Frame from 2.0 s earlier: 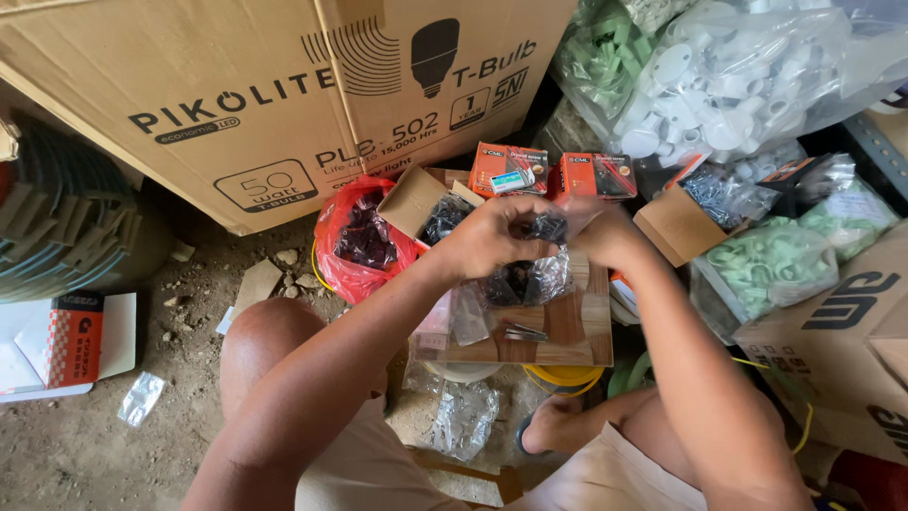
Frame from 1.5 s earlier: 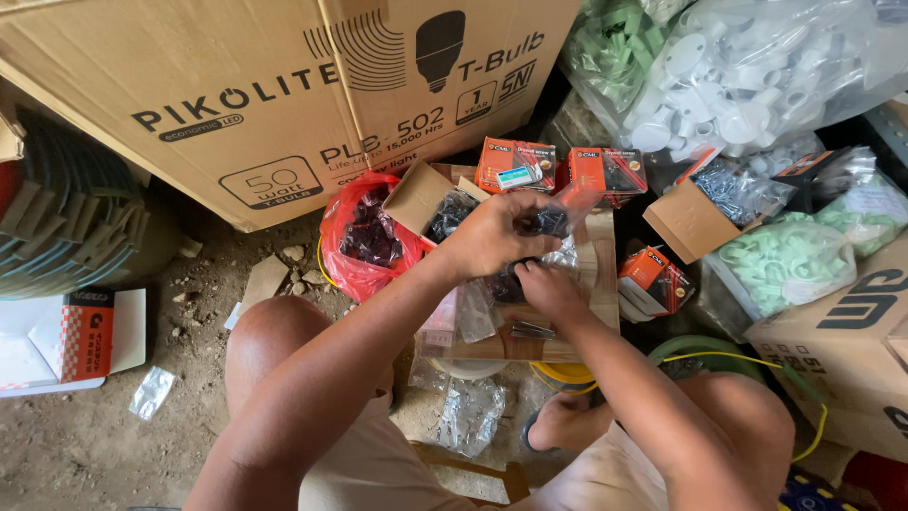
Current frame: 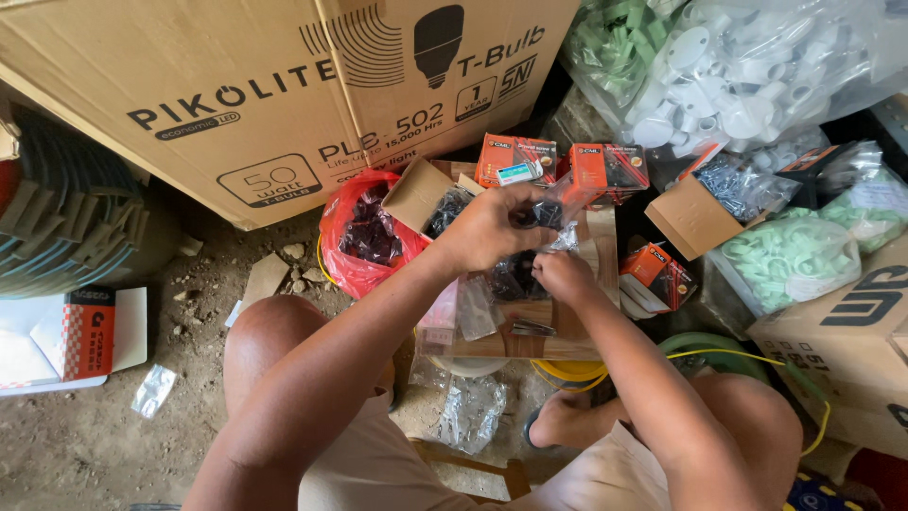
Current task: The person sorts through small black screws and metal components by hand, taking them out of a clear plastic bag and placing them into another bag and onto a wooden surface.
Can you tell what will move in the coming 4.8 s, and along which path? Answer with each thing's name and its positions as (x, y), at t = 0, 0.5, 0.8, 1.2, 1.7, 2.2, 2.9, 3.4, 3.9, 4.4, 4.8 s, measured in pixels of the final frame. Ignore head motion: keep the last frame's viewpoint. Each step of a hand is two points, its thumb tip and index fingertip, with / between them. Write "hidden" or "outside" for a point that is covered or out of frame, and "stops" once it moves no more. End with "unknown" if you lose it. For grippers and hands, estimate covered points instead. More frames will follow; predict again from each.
left hand: (555, 246)/(557, 217) (557, 250)/(565, 216) (561, 253)/(571, 225) (567, 253)/(578, 220) (566, 251)/(573, 220) (562, 248)/(568, 218) (562, 249)/(570, 220) (561, 249)/(571, 218) (561, 249)/(569, 218) (562, 254)/(570, 226) (569, 255)/(577, 221)
right hand: (538, 281)/(539, 280) (591, 191)/(589, 190) (613, 214)/(614, 207) (607, 205)/(602, 197) (551, 249)/(561, 242) (527, 293)/(523, 279) (525, 280)/(526, 277) (528, 285)/(537, 280) (539, 258)/(544, 258) (633, 205)/(634, 196) (615, 218)/(616, 208)

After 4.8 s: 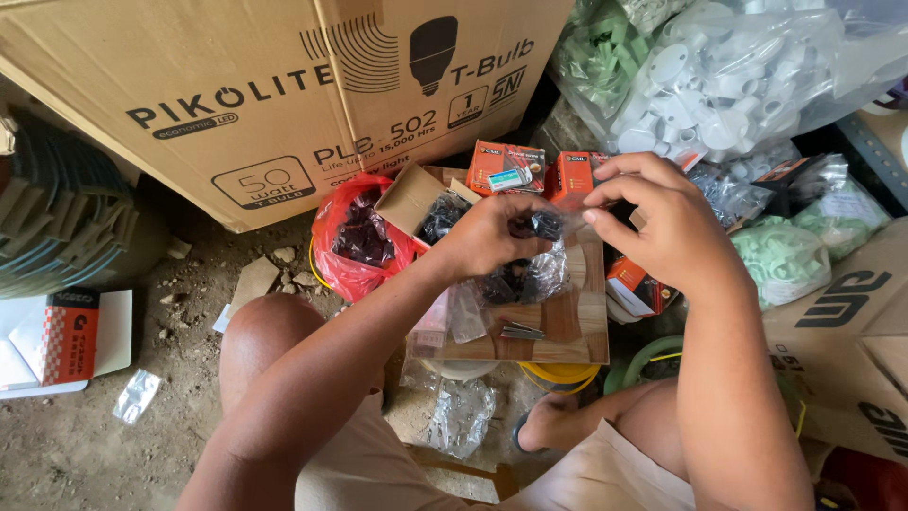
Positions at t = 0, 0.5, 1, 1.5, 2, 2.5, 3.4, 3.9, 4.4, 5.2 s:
right hand: (599, 219)/(599, 210) (558, 248)/(561, 243) (517, 297)/(527, 287) (512, 290)/(514, 284) (528, 275)/(528, 265) (619, 213)/(615, 202) (557, 238)/(551, 226) (516, 284)/(512, 282) (514, 298)/(510, 286) (539, 258)/(551, 241)

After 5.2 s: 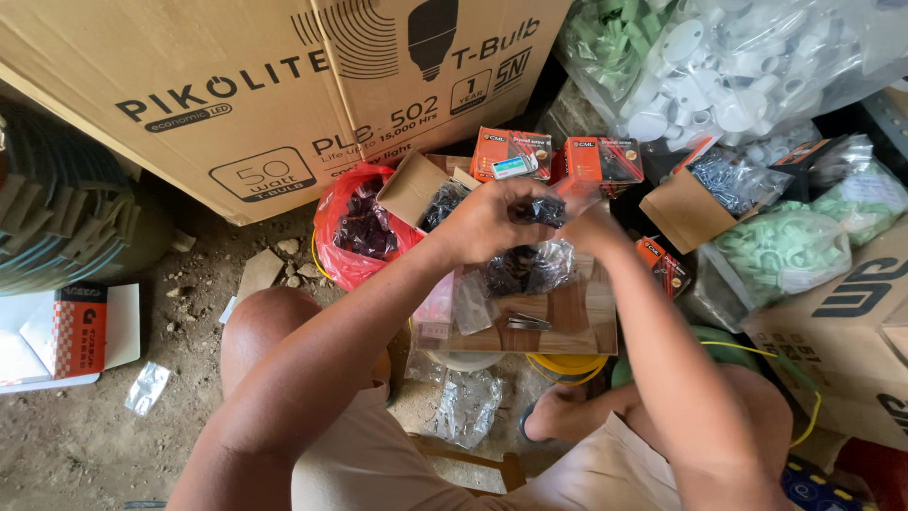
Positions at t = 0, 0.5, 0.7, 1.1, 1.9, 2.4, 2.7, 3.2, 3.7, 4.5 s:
left hand: (554, 243)/(564, 211) (562, 251)/(572, 217) (566, 253)/(576, 220) (562, 249)/(570, 216) (553, 242)/(561, 212) (555, 240)/(563, 208) (555, 240)/(563, 207) (555, 241)/(565, 209) (558, 247)/(568, 212) (578, 251)/(583, 221)
right hand: (546, 248)/(559, 230) (599, 215)/(602, 199) (589, 225)/(594, 212) (609, 191)/(603, 189) (520, 277)/(529, 264) (525, 274)/(535, 272) (529, 277)/(534, 278) (545, 259)/(547, 264) (602, 210)/(601, 199) (579, 221)/(578, 206)

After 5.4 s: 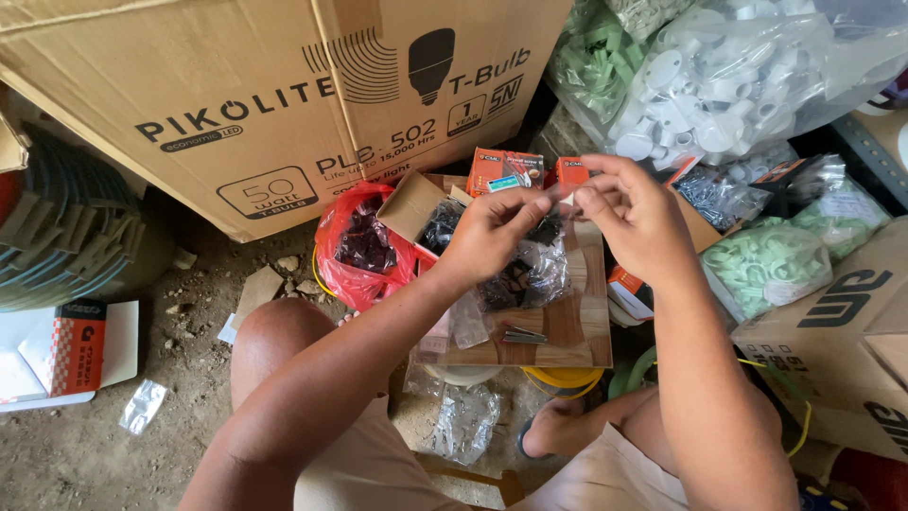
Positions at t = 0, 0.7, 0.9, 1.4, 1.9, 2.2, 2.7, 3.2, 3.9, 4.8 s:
small clear bag of black screws: (545, 224) (540, 223) (545, 228) (552, 249) (562, 263) (555, 264) stops
left hand: (555, 206)/(565, 206) (538, 200)/(549, 204) (546, 204)/(557, 206) (558, 225)/(566, 221) (555, 233)/(573, 225) (554, 240)/(561, 235) (551, 240)/(558, 225) (551, 248)/(558, 240) (552, 241)/(565, 235) (550, 252)/(566, 248)
right hand: (585, 200)/(585, 170) (562, 206)/(564, 200) (569, 212)/(569, 210) (576, 231)/(575, 226) (591, 238)/(585, 236) (592, 242)/(579, 242) (577, 244)/(572, 235) (578, 246)/(576, 235) (595, 251)/(590, 242) (581, 264)/(576, 258)

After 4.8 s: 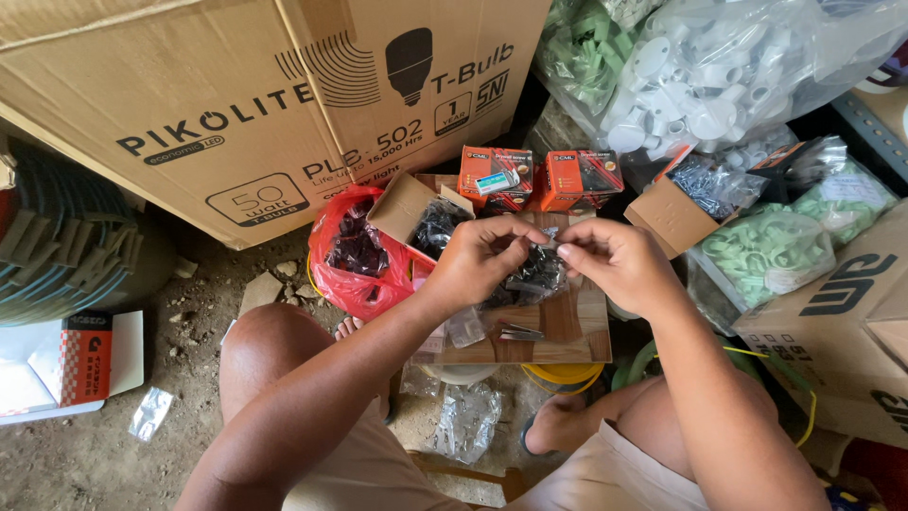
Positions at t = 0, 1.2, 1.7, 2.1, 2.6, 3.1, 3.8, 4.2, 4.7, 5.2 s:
small clear bag of black screws: (538, 265) (530, 263) (524, 263) (513, 266) (511, 263) (508, 258) (523, 262) (519, 265) (522, 265) (524, 274)
small metal stapler with pink tip: (521, 332) (521, 332) (521, 332) (521, 332) (509, 332) (551, 266) (550, 266) (550, 267) (571, 267) (561, 273)
left hand: (532, 249)/(548, 245) (534, 241)/(535, 240) (531, 240)/(532, 241) (529, 246)/(530, 243) (528, 242)/(527, 241) (521, 242)/(523, 239) (534, 250)/(535, 241) (534, 250)/(535, 242) (532, 258)/(534, 252) (534, 259)/(542, 255)
right hand: (567, 259)/(562, 254) (561, 263)/(553, 258) (552, 270)/(548, 268) (561, 262)/(558, 260) (517, 349)/(514, 326) (547, 276)/(544, 262) (537, 286)/(548, 260) (534, 284)/(546, 265) (562, 282)/(558, 260) (549, 291)/(552, 271)

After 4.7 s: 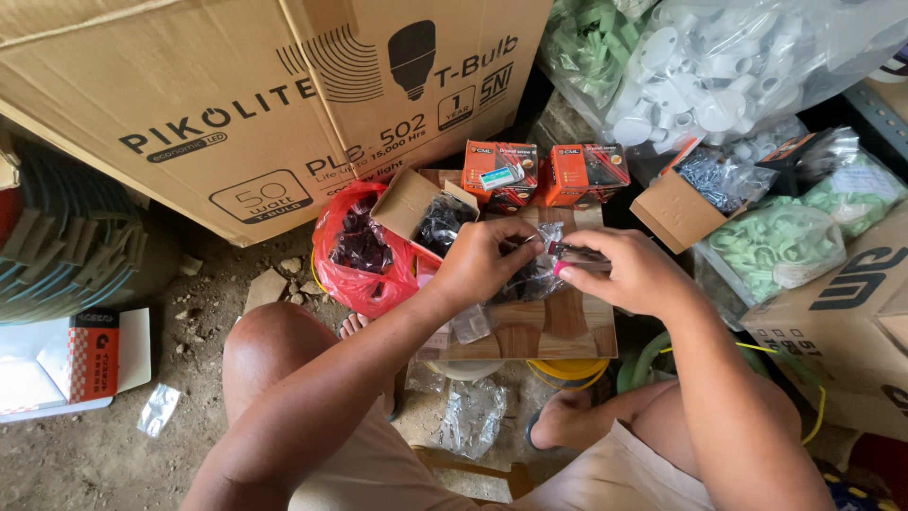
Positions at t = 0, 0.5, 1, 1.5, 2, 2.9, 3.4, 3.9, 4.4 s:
small clear bag of black screws: (528, 261) (530, 270) (529, 272) (529, 271) (525, 260) (486, 275) (430, 239) (445, 228) (445, 228)
small metal stapler with pink tip: (579, 263) (568, 269) (564, 265) (564, 266) (573, 232) (559, 269) (554, 280) (525, 318) hidden
left hand: (538, 254)/(540, 248) (541, 255)/(548, 251) (545, 253)/(554, 252) (546, 256)/(552, 255) (534, 236)/(541, 234) (493, 302)/(482, 290) (436, 242)/(423, 228) (541, 264)/(543, 248) (473, 250)/(474, 242)
right hand: (568, 277)/(565, 255) (555, 287)/(558, 266) (549, 283)/(559, 267) (549, 283)/(560, 275) (578, 244)/(569, 246) (550, 286)/(555, 278) (546, 301)/(553, 287) (514, 336)/(523, 324) (529, 338)/(534, 324)

